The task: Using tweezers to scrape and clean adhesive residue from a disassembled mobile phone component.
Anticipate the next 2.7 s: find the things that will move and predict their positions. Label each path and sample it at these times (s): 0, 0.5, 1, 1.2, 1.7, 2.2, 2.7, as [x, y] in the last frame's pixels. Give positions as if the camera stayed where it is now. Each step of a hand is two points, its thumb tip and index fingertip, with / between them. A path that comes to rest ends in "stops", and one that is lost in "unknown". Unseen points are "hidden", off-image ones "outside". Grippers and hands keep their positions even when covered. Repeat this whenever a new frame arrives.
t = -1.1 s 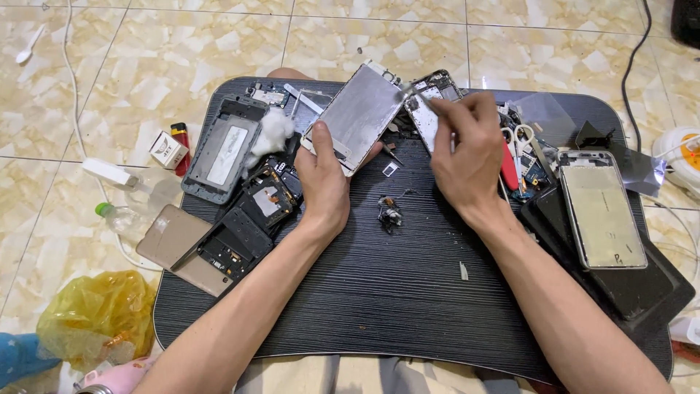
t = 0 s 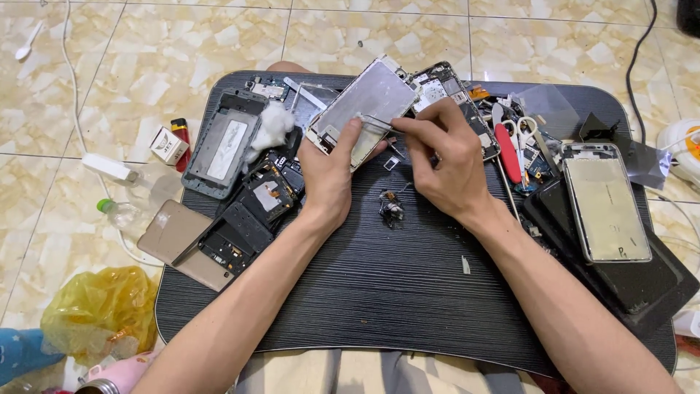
right hand: [413, 130]/[390, 127] [421, 128]/[403, 120] [410, 135]/[395, 128] [409, 138]/[394, 130] [409, 137]/[393, 133] [416, 132]/[402, 126] [412, 134]/[399, 126]

